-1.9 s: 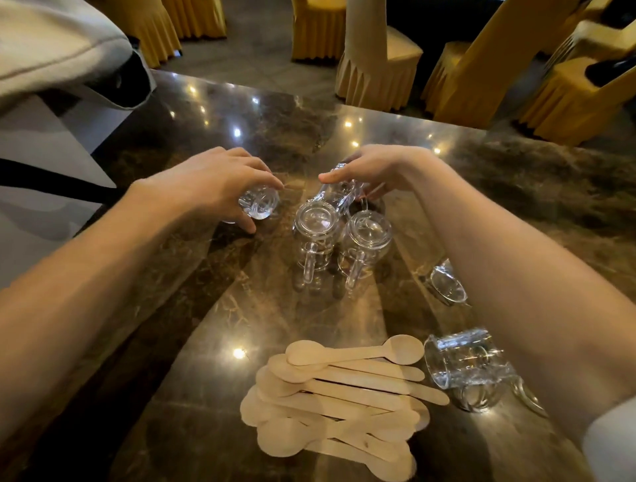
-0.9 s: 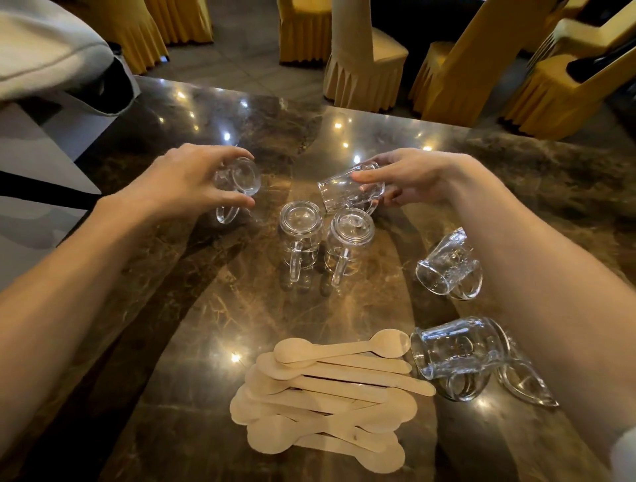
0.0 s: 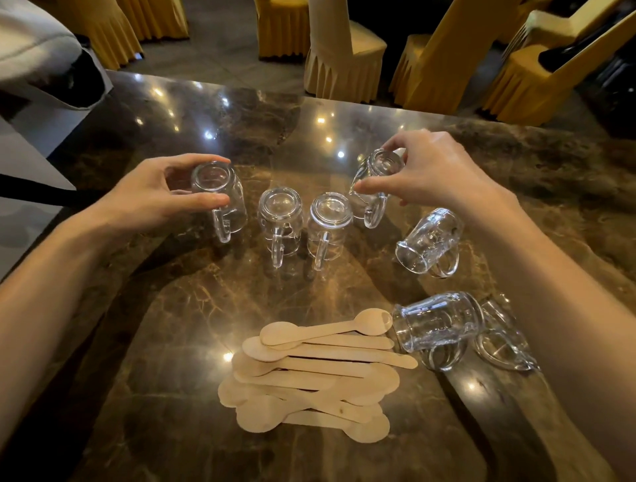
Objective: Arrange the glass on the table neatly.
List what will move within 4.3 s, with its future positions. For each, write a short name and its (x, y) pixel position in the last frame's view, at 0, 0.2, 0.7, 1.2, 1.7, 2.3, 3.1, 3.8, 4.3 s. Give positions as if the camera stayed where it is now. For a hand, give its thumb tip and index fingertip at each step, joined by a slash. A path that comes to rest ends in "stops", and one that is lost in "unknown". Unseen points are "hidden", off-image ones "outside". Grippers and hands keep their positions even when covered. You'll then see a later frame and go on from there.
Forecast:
small clear glass jug: (220, 197) (224, 206) (229, 213) (233, 215) stops
small clear glass jug: (376, 181) (382, 208) (373, 230) (373, 232) (378, 242) stops
small clear glass jug: (504, 334) (504, 334) (504, 334) (504, 334) (504, 334) (532, 339) (543, 316) (513, 248) (482, 241)
left hand: (224, 202)/(233, 164) (228, 214)/(240, 172) (234, 221)/(247, 182) (238, 225)/(254, 182) (340, 188)/(348, 167) (476, 250)/(434, 219) (470, 273)/(451, 231) (446, 258)/(454, 204) (432, 268)/(446, 211)
right hand: (352, 187)/(381, 151) (353, 213)/(386, 178) (346, 234)/(381, 205) (346, 238)/(383, 203) (462, 258)/(467, 241) (506, 364)/(533, 310) (530, 327)/(555, 281) (486, 248)/(501, 200) (457, 243)/(469, 199)

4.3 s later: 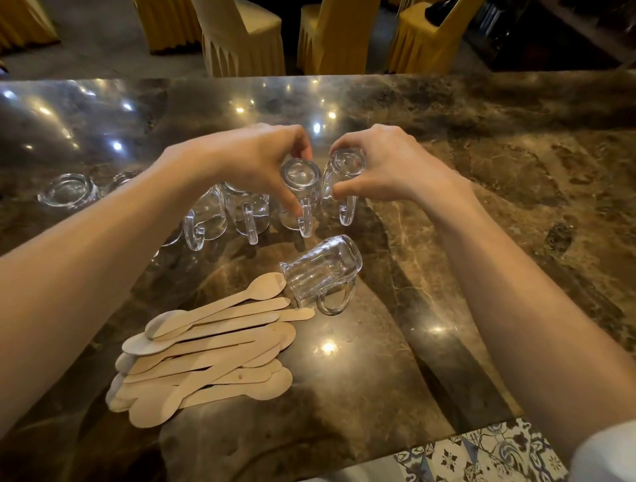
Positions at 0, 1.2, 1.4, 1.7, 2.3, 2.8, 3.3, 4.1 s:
small clear glass jug: (321, 269) (321, 269) (321, 269) (321, 269) (359, 238) (409, 168) (385, 180) (385, 184)
left hand: (303, 217)/(309, 160) (274, 268)/(273, 231) (183, 302)/(195, 269) (149, 352)/(160, 299) (172, 371)/(169, 303) (167, 369)/(166, 301) (165, 368)/(166, 301) (73, 402)/(74, 347)
right hand: (324, 189)/(329, 145) (355, 271)/(353, 241) (348, 297)/(340, 232) (336, 288)/(334, 232) (360, 264)/(372, 190) (386, 188)/(408, 132) (361, 199)/(379, 149) (215, 379)/(215, 343)

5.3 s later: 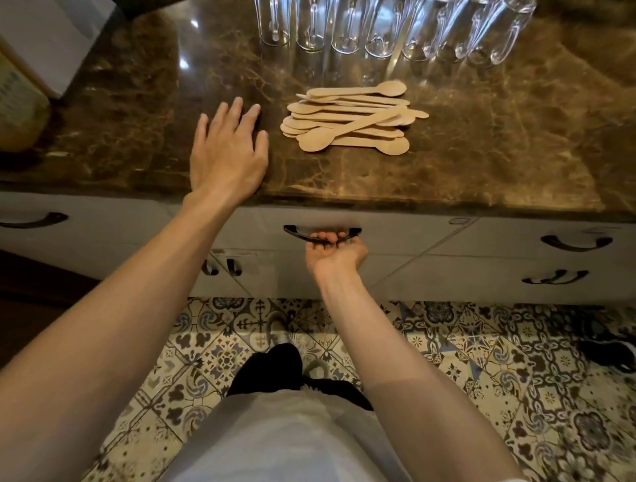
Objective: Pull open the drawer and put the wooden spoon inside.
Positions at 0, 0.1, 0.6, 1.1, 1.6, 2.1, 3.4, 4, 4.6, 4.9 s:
bunch of wooden spoons: (350, 118) (350, 118) (350, 118) (350, 118) (350, 118) (350, 118) (342, 133) (322, 141) (280, 239) (311, 297)
white drawer with black handle: (320, 229) (320, 235) (325, 279) (326, 352) (324, 365) stops
left hand: (264, 131)/(252, 102) (268, 142)/(254, 110) stops
right hand: (346, 235)/(342, 234) (344, 239)/(342, 240) (346, 296)/(341, 297) (339, 373)/(342, 373) (346, 394)/(345, 399) (344, 158)/(353, 144) (343, 153)/(329, 108) (340, 155)/(334, 132) (285, 285)/(277, 248) (315, 321)/(314, 303)

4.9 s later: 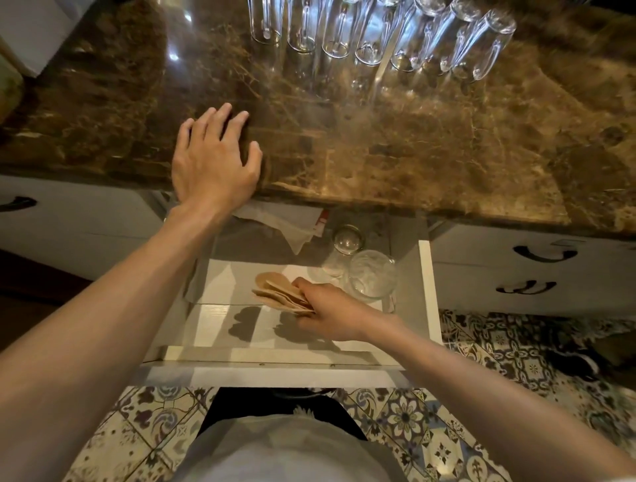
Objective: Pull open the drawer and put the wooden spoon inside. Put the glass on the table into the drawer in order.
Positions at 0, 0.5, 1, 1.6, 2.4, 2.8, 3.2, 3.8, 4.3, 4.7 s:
small clear glass jug: (264, 18) (264, 18) (264, 18) (264, 18) (264, 18) (269, 9) outside (245, 11) (218, 115) (210, 203)
small clear glass jug: (304, 23) (304, 23) (304, 23) (304, 23) (304, 23) (308, 14) (308, 12) (309, 19) (292, 114) (273, 198)
bunch of wooden spoons: (290, 296) (332, 333) stops
left hand: (253, 140)/(239, 109) (254, 140)/(240, 107) (253, 139)/(239, 106) (256, 140)/(242, 109) (266, 4)/(262, 6) outside/(272, 5) outside (245, 31)/(243, 3) (202, 176)/(206, 140) (198, 268)/(206, 236)
right hand: (293, 320)/(293, 302) (340, 348)/(352, 336) (374, 344)/(368, 333) (336, 124)/(328, 129) (301, 4)/(309, 13) (295, 5)/(300, 21) (295, 5)/(299, 21) (305, 35)/(307, 31) (289, 161)/(287, 149) (276, 243)/(274, 236)

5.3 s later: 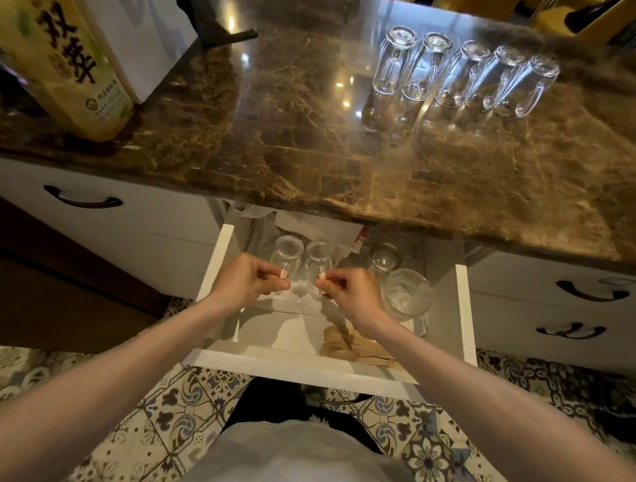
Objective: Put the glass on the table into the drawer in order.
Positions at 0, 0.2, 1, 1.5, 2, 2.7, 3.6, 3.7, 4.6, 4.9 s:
small clear glass jug: (287, 255) (284, 251) (270, 233) stops
small clear glass jug: (319, 261) (315, 253) (297, 245) (301, 241) stops
small clear glass jug: (395, 60) (395, 60) (395, 60) (395, 60) (395, 60) (395, 60) (389, 64) (390, 60) (374, 92) (334, 140)
small clear glass jug: (427, 67) (427, 67) (427, 67) (427, 67) (427, 67) (427, 67) (427, 64) (429, 61) (431, 89) (390, 137)
left hand: (292, 287)/(290, 275) (289, 280)/(287, 272) (278, 257)/(274, 259) (303, 272)/(294, 264) (374, 81)/(377, 87) (397, 65)/(391, 66) (397, 66)/(392, 63) (399, 64)/(393, 61) (374, 112)/(377, 99) (331, 170)/(338, 154)
right hand: (316, 280)/(316, 278) (311, 273)/(310, 274) (293, 264)/(294, 263) (301, 282)/(310, 272) (407, 107)/(410, 106) (428, 72)/(431, 79) (421, 74)/(423, 75) (422, 71)/(423, 73) (417, 118)/(417, 113) (387, 173)/(384, 163)

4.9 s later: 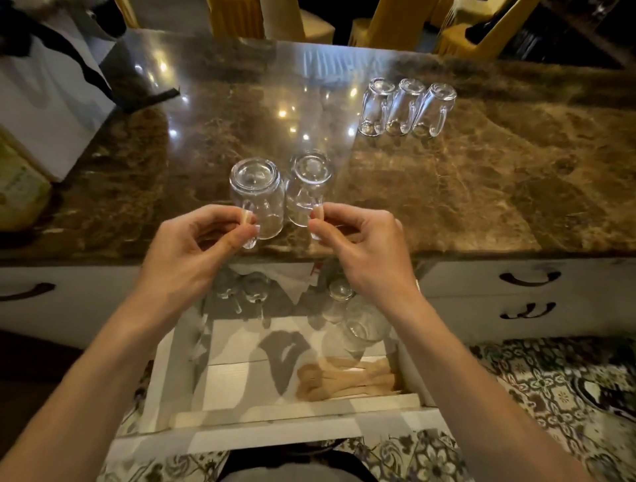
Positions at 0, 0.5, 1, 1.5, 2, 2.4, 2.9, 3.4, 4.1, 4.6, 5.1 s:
small clear glass jug: (257, 197) (227, 289) (222, 318) (220, 315) (216, 323) stops
small clear glass jug: (308, 188) (274, 279) (260, 313) (255, 330) (251, 333) stops
small clear glass jug: (377, 106) (377, 106) (377, 106) (377, 106) (377, 106) (377, 106) (377, 106) (377, 106) (376, 105) (371, 112) (357, 115)
left hand: (255, 231)/(260, 213) (224, 329)/(228, 315) (241, 344)/(234, 335) (238, 337)/(231, 331) (235, 342)/(232, 340) (230, 345)/(227, 343) (249, 335)/(245, 338) (353, 131)/(358, 123) (389, 113)/(382, 112) (377, 117)/(371, 114) (358, 131)/(353, 123)
right hand: (311, 222)/(308, 212) (286, 316)/(283, 313) (274, 338)/(276, 347) (273, 346)/(277, 353) (269, 344)/(269, 346) (259, 351)/(256, 343) (292, 344)/(292, 329) (378, 150)/(377, 148) (405, 109)/(408, 116) (392, 119)/(392, 124) (389, 133)/(388, 132)

